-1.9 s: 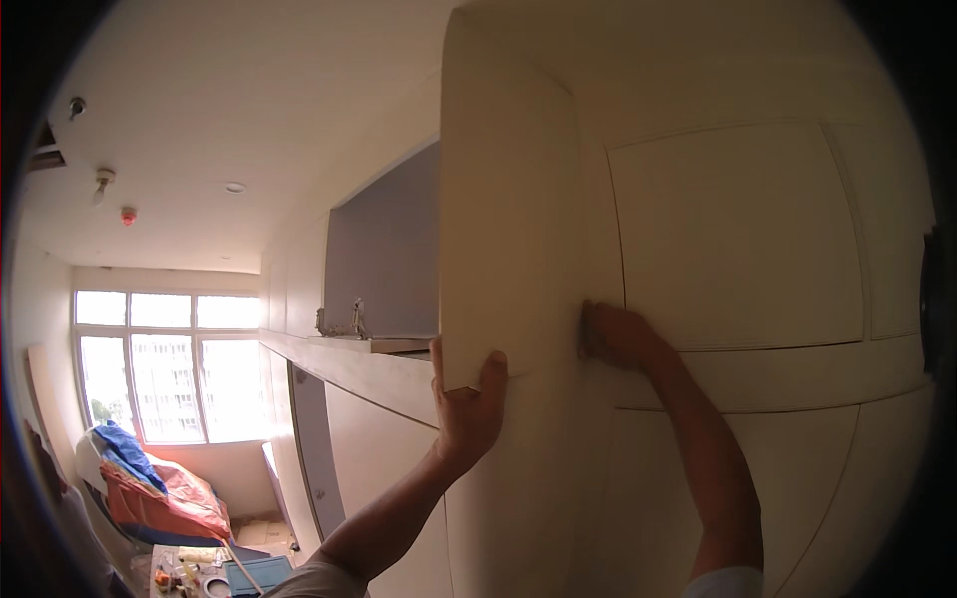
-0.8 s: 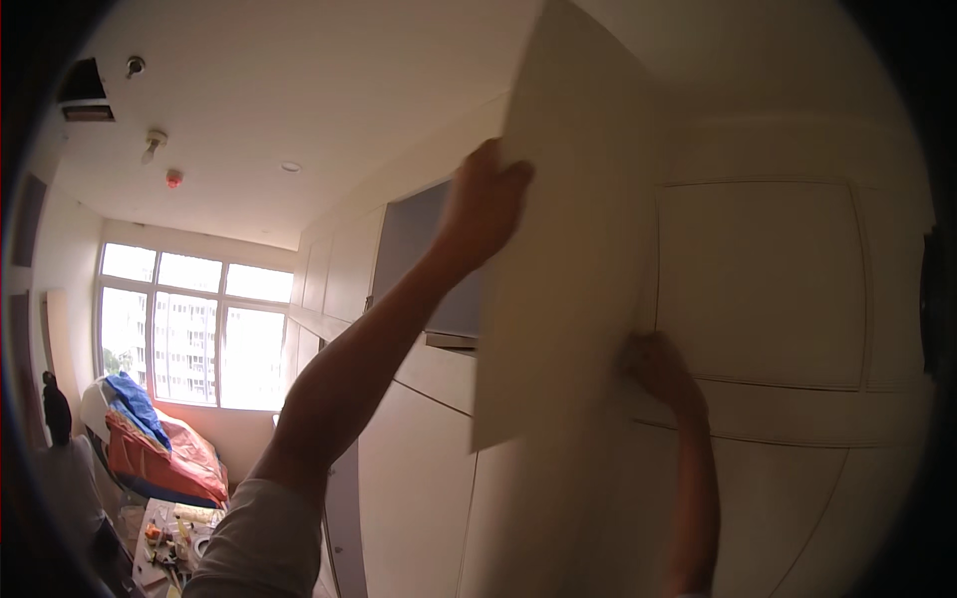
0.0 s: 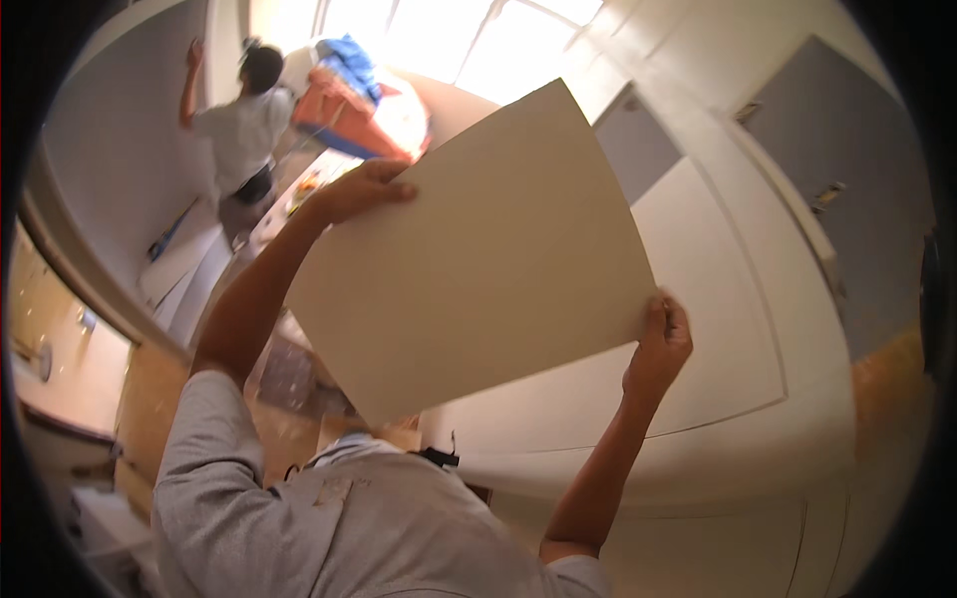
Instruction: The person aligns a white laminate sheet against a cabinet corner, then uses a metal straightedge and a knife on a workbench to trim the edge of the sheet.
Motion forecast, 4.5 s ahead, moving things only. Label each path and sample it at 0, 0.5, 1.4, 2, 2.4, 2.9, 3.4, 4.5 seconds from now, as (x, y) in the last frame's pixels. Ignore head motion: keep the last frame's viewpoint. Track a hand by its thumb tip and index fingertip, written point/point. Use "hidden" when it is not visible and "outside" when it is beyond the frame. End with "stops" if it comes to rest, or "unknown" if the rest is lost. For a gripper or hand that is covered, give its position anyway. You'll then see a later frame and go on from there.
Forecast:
white laminate sheet: (471, 262) (367, 332) (369, 347) (384, 313) (384, 314) (372, 326) stops
gray metal hand plane: hidden hidden hidden hidden hidden (312, 343) (454, 371) (446, 330)
left hand: (417, 189)/(428, 182) (384, 249)/(371, 248) (404, 310)/(398, 306) (367, 368)/(361, 365) (333, 314)/(326, 312) (324, 362)/(315, 359) (438, 388)/(437, 377) unknown
right hand: (654, 296)/(668, 290) (485, 372)/(480, 376) (425, 399)/(421, 400) (447, 354)/(446, 352) (448, 348)/(445, 346) (420, 372)/(423, 371) (439, 367)/(443, 369) (448, 330)/(440, 330)

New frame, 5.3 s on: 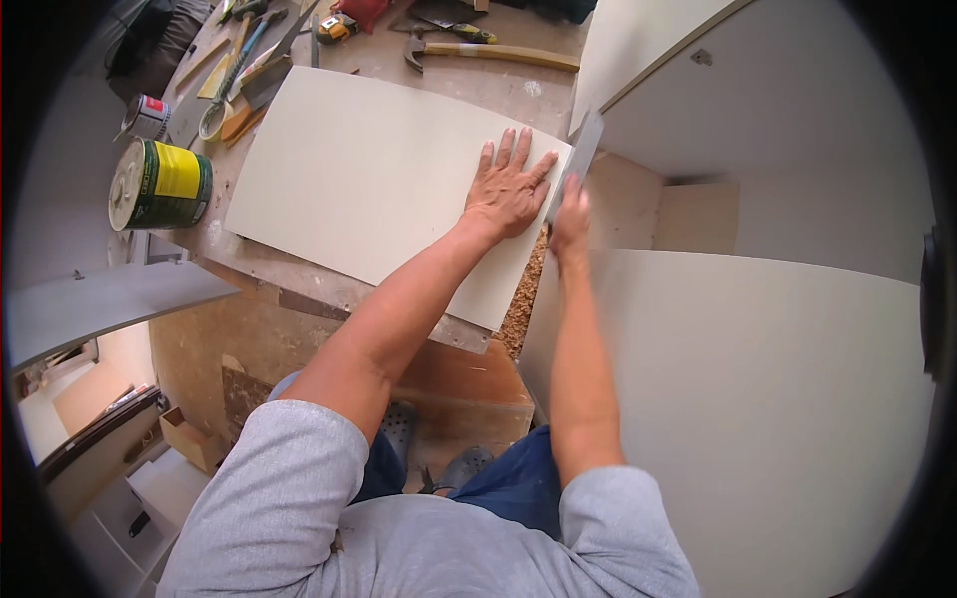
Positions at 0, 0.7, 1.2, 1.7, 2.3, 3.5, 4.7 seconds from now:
gray metal hand plane: (577, 164) (581, 156) (587, 148) (567, 189) (571, 260) (589, 144) (584, 255)
right hand: (574, 174)/(558, 171) (583, 161)/(565, 157) (588, 155)/(567, 155) (565, 199)/(551, 192) (570, 268)/(552, 271) (589, 145)/(570, 150) (585, 265)/(564, 267)

